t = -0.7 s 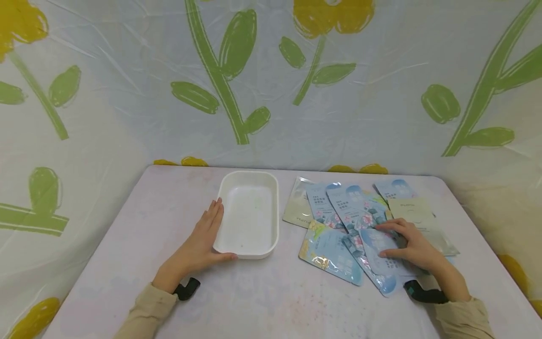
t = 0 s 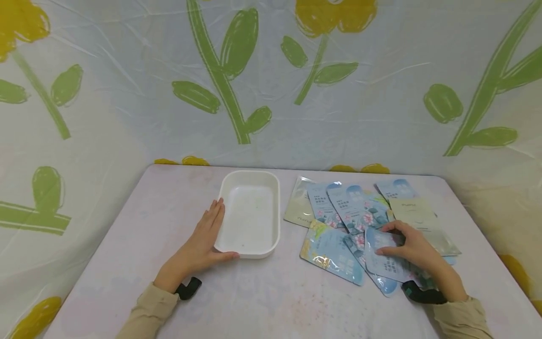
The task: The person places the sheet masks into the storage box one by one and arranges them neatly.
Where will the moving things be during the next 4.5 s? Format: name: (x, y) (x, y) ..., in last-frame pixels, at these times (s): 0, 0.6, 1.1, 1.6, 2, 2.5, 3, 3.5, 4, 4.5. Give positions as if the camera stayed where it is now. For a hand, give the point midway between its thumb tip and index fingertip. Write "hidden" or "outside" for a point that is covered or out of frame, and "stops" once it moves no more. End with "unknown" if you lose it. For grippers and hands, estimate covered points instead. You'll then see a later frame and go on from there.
light blue lotus-print sheet mask packet: (398, 257) (392, 256) (382, 253) (368, 240) (360, 239) (358, 237) (351, 220) (341, 210) (323, 201) (296, 194)
right hand: (388, 242) (392, 235) (387, 234) (383, 221) (378, 223) (378, 221) (371, 208) (364, 196) (345, 187) (319, 180)

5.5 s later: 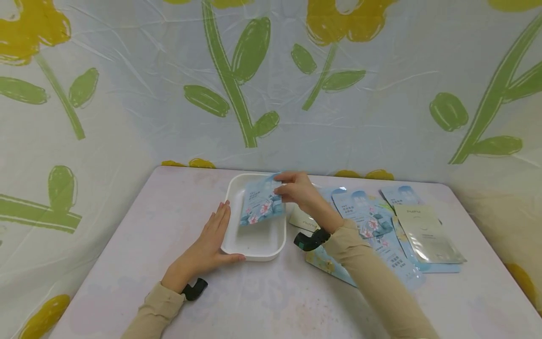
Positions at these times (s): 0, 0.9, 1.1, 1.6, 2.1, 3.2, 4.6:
light blue lotus-print sheet mask packet: (263, 200) (248, 214) (248, 216) (250, 219) stops
right hand: (283, 186) (270, 202) (270, 205) (265, 208) (262, 209) (305, 184) (368, 201)

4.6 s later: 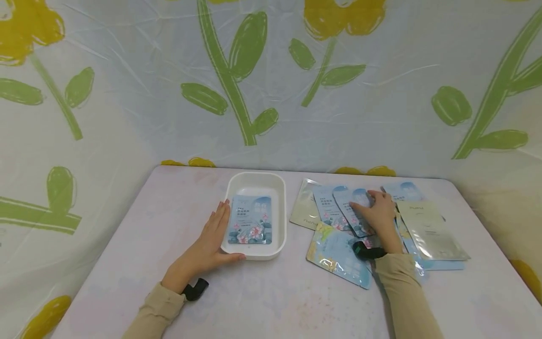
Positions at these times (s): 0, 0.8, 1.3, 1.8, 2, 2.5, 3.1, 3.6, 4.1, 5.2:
light blue lotus-print sheet mask packet: (359, 212) (358, 213) (359, 213) (358, 212) (359, 211) (358, 207) (346, 202) (329, 199) (305, 204) (266, 199)
right hand: (370, 198) (374, 202) (375, 201) (374, 199) (378, 197) (374, 191) (363, 186) (346, 189) (326, 197) (285, 188)

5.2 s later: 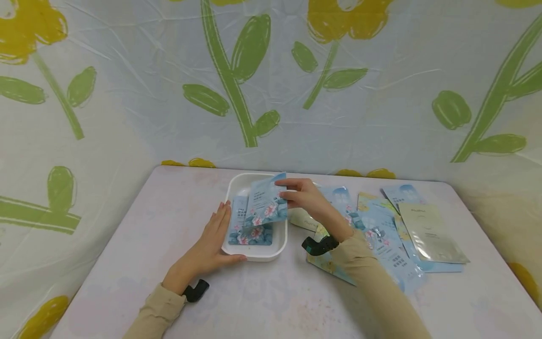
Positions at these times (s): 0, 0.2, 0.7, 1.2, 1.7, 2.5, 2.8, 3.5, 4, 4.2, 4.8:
light blue lotus-print sheet mask packet: (267, 201) (260, 203) (249, 211) (250, 214) (250, 217) stops
right hand: (286, 189) (279, 190) (267, 200) (267, 205) (265, 205) (258, 218) (257, 231) (258, 229) (257, 229) (255, 228) (261, 208)

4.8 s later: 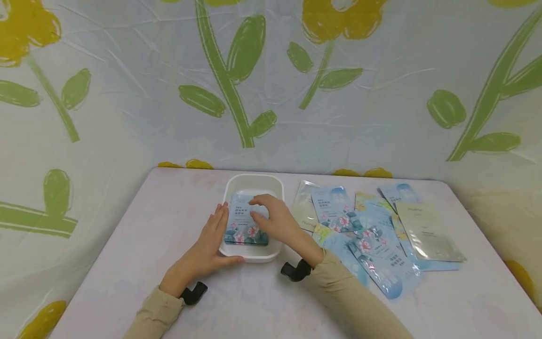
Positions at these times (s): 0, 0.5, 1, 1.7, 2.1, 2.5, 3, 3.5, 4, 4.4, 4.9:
light blue lotus-print sheet mask packet: (333, 209) (333, 209) (333, 209) (333, 209) (332, 209) (330, 206) (330, 197) (320, 192) (302, 191) (280, 194) (262, 205)
right hand: (258, 209) (296, 189) (340, 183) (346, 195) (341, 199) (345, 196) (351, 191) (341, 188) (322, 188) (301, 187) (281, 196)

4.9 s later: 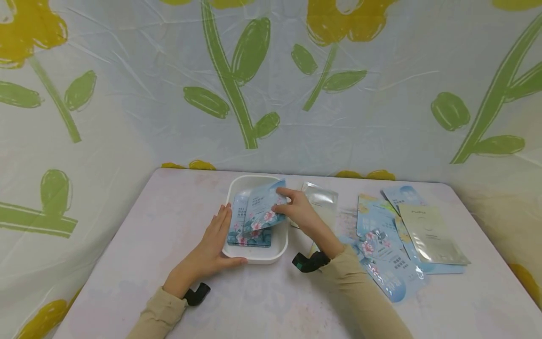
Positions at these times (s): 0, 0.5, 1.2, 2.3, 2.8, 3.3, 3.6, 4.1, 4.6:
light blue lotus-print sheet mask packet: (265, 206) (253, 212) (250, 217) (250, 220) stops
right hand: (284, 197) (269, 206) (264, 213) (260, 226) (262, 226) (261, 228) (261, 228) (259, 212) (283, 190)

